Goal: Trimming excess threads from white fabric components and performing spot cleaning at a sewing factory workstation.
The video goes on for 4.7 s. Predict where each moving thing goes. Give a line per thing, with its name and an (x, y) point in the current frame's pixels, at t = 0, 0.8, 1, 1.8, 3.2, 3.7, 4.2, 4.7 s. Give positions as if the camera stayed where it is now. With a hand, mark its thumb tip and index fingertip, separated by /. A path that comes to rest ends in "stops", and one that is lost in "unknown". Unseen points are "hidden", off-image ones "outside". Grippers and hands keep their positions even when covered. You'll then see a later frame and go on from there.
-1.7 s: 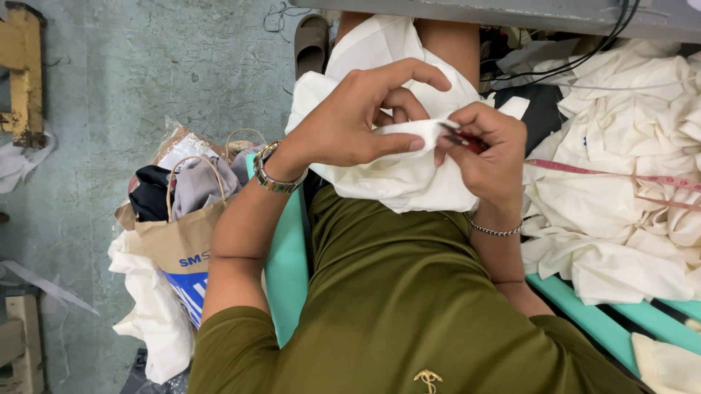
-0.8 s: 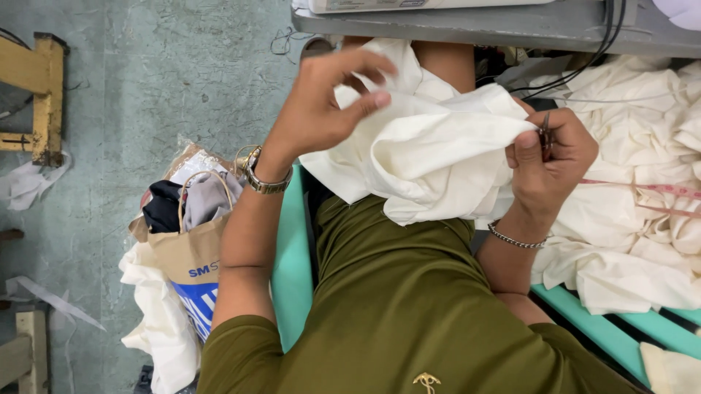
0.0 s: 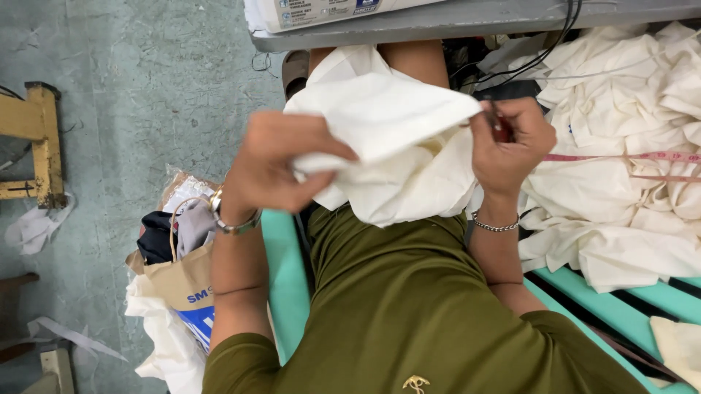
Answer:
white fabric garment: (389, 137) (430, 138) (434, 135) (364, 134) (360, 134) (336, 125) (332, 122) (338, 123)
red thread snips: (496, 123) (579, 145) (581, 130) (562, 225) (448, 130) (406, 105) stops
left hand: (336, 163)/(359, 166) (337, 220)/(371, 203) (286, 154)/(310, 150) (274, 20)/(293, 2) (415, 190)/(429, 156) (408, 164)/(407, 135) stops
right hand: (475, 101)/(483, 109) (589, 111)/(558, 131) (590, 103)/(573, 108) (530, 210)/(546, 218) (421, 124)/(421, 143) (394, 112)/(395, 121) stops

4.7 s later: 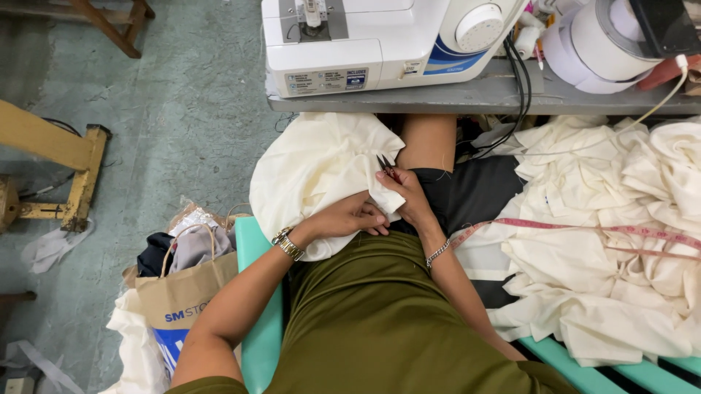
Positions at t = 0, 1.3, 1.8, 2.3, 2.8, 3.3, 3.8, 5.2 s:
red thread snips: (388, 170) (359, 195) (371, 214) hidden hidden hidden (372, 212) (372, 212)
thick white thread spool: (526, 42) hidden (545, 85) (368, 197) (357, 193) (347, 199) (357, 201) (356, 196)
spool label wrapper: hidden hidden hidden (370, 193) (346, 194) (344, 182) (428, 141) hidden
left hand: (383, 219)/(389, 191) (365, 170)/(367, 199) (369, 218)/(375, 204) (373, 203)/(373, 166) (361, 206)/(372, 176) (350, 187)/(369, 165) (371, 208)/(382, 188) (370, 202)/(376, 191)
right hand: (378, 174)/(380, 181) (535, 54)/(560, 40) (534, 86)/(569, 61) (364, 205)/(370, 188) (364, 198)/(371, 184) (355, 194)/(359, 184) (443, 147)/(444, 155) (533, 88)/(550, 81)

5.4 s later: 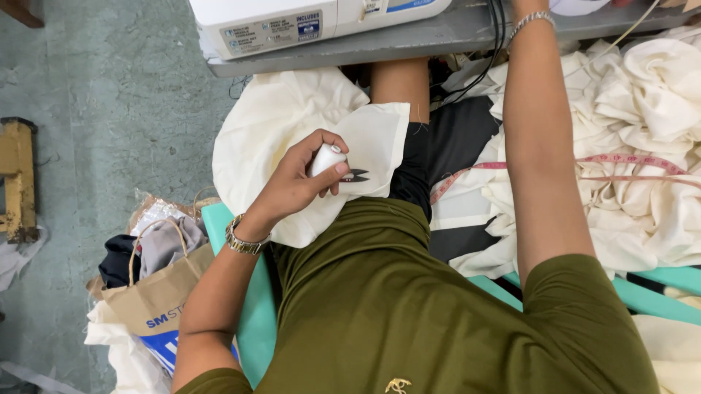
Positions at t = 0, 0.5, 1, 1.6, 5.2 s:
thick white thread spool: (326, 161) (316, 164) (324, 163) (313, 181) (304, 199)
thin white thread spool: hidden (453, 55) (346, 144) (338, 168) (345, 175)
left hand: (345, 164)/(348, 151) (343, 152)/(329, 179) (352, 151)/(357, 129) (339, 171)/(362, 149) (346, 191)/(315, 212)
right hand: outside (457, 58)/(448, 41) (348, 158)/(349, 135) (358, 166)/(352, 131) (382, 203)/(366, 117)

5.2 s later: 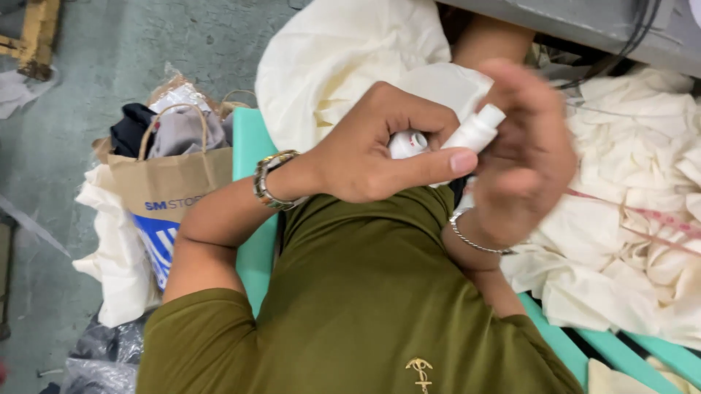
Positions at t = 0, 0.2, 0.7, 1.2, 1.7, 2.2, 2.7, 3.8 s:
thick white thread spool: (406, 144) (402, 124) (397, 123) (403, 122) (408, 137) (421, 144) (402, 125) (389, 107)
thin white thread spool: (471, 134) (466, 142) (439, 136) (438, 134) (445, 155) (460, 163) (443, 148) (427, 117)
left hand: (469, 153)/(407, 163) (465, 122)/(431, 148) (430, 34)/(443, 76) (401, 34)/(447, 64) (404, 80)/(461, 76) (413, 137)/(464, 100) (398, 132)/(435, 91) (386, 35)/(416, 64)
right hand: (518, 183)/(505, 75) (492, 144)/(470, 118) (464, 137)/(473, 98) (468, 125)/(465, 96) (476, 148)/(482, 122) (472, 161)/(503, 145) (455, 163)/(458, 120) (369, 154)/(410, 75)

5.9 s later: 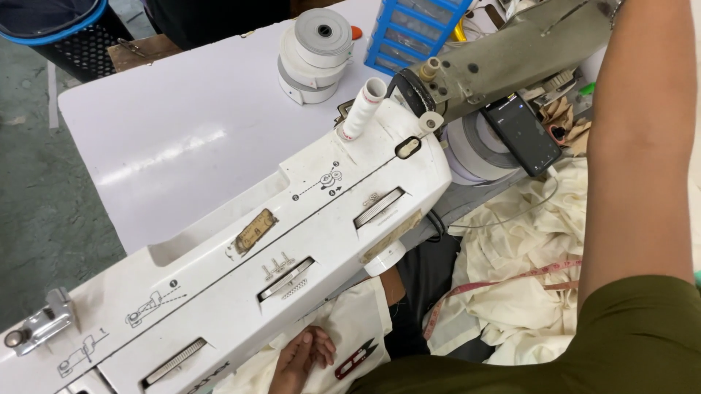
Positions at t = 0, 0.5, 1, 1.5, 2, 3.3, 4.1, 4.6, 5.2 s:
white fabric garment: (334, 339) (334, 339) (334, 339) (334, 339) (334, 339) (311, 366) (302, 383) outside outside
red thread snips: (355, 359) (355, 359) (355, 359) (355, 359) (355, 359) (410, 305) (393, 306) (399, 336) (449, 353)
thin white thread spool: hidden hidden (508, 134) (420, 182) hidden hidden hidden hidden hidden
left hand: (308, 335)/(327, 339) (311, 338)/(328, 344) (317, 353)/(332, 357) (329, 372)/(341, 375) (331, 381)/(338, 391) outside outside outside outside

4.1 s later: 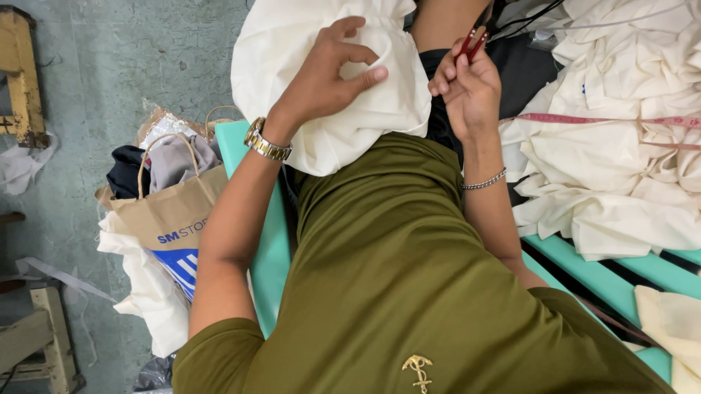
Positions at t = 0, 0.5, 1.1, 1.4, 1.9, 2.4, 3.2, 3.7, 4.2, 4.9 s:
white fabric garment: (334, 82) (337, 79) (359, 89) (359, 90) (355, 89) (345, 74) (346, 45) (335, 59) (317, 57) (323, 59)
red thread snips: (472, 46) (476, 54) (541, 70) (542, 71) (556, 68) (512, 95) (452, 98) (470, 68) (437, 89) (409, 119)
left hand: (386, 76)/(378, 78) (383, 95)/(346, 106) (390, 75)/(371, 66) (391, 79)/(379, 65) (372, 68)/(359, 67) unknown
right hand: (458, 53)/(455, 55) (464, 73)/(455, 64) (467, 99)/(503, 85) (467, 79)/(504, 88) (478, 97)/(514, 91) (459, 111)/(487, 112) (410, 88)/(435, 112) (421, 60)/(447, 85) (416, 88)/(393, 100) (411, 96)/(378, 112)

